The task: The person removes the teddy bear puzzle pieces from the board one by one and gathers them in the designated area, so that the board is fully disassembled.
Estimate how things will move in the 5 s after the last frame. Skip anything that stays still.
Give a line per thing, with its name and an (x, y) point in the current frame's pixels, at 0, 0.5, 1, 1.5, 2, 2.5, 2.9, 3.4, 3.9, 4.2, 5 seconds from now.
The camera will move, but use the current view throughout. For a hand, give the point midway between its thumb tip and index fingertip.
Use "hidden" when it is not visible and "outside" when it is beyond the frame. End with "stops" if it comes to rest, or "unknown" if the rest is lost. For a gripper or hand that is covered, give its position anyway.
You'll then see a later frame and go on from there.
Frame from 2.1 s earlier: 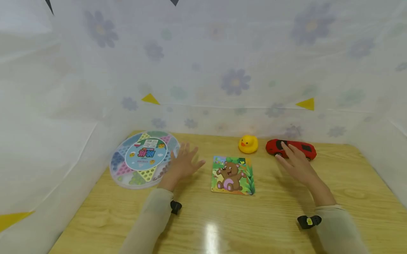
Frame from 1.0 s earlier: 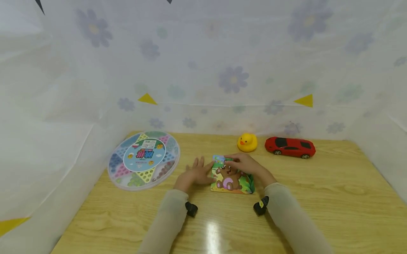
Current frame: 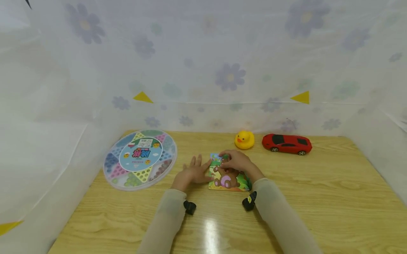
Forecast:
blue and green corner puzzle piece: (216, 159) (216, 159) (216, 159) (216, 159) (216, 159) (216, 159) (216, 161) (217, 161) (215, 171) stops
right hand: (221, 161) (221, 161) (220, 162) (221, 161) (222, 159) (221, 160) (220, 161) (219, 163) (219, 169) (222, 172) (221, 171)

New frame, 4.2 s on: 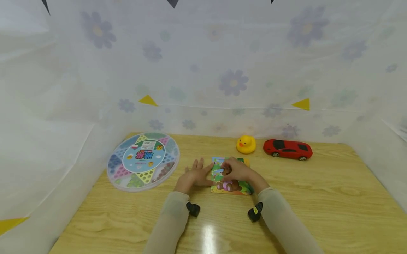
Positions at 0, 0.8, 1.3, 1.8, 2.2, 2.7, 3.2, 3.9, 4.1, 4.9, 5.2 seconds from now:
blue and green corner puzzle piece: (218, 175) (217, 175) (219, 177) (222, 173) (242, 167) (263, 168) stops
right hand: (223, 175) (223, 174) (223, 172) (227, 168) (248, 162) (269, 163) (269, 162) (273, 159) (270, 157) (241, 162) (235, 160)

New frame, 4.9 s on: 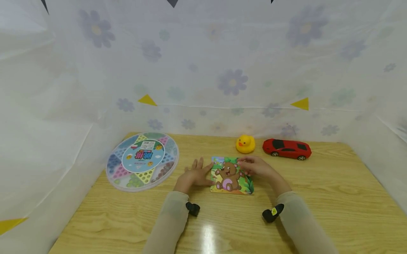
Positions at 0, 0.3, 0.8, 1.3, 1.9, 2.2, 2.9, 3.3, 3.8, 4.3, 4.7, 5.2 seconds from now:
puzzle piece with bear's head: (231, 163) (231, 163) (231, 163) (231, 163) (231, 163) (231, 163) (230, 162) (231, 162) (230, 163) (233, 163) (244, 165) (271, 166)
right hand: (240, 162) (235, 159) (231, 163) (226, 166) (226, 167) (226, 167) (226, 165) (228, 160) (234, 159) (240, 158) (252, 157) (279, 159)

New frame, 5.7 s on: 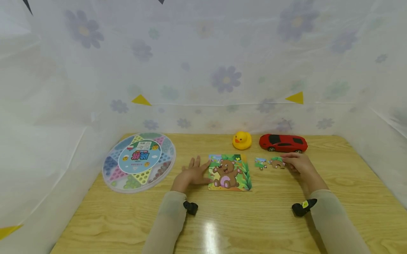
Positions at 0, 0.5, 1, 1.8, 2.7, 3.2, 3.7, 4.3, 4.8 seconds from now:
right hand: (283, 157) (283, 156) (280, 155) (257, 156) (241, 161) (241, 161) (241, 162) (240, 161) (242, 157)

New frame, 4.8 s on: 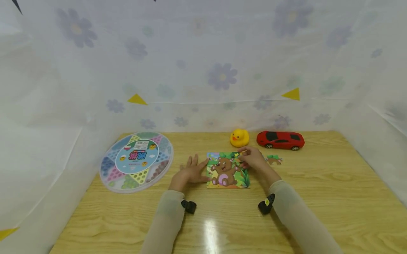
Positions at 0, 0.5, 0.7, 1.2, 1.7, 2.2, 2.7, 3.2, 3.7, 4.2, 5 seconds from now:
green and yellow corner puzzle piece: (237, 158) (241, 156) (247, 156) (274, 155) (290, 158) stops
right hand: (239, 154) (246, 151) (253, 150) (277, 150) (295, 154) (292, 156) (296, 152) (285, 150) (258, 154) (237, 159) (222, 165)

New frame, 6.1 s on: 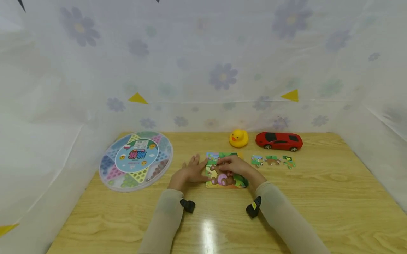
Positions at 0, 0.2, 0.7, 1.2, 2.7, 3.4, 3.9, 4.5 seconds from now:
puzzle piece with bear's paw: (213, 169) (213, 169) (214, 168) (214, 167) (235, 163) (283, 159) (302, 160) (304, 163)
right hand: (219, 166) (219, 165) (220, 163) (220, 163) (239, 158) (289, 154) (310, 156) (311, 157)

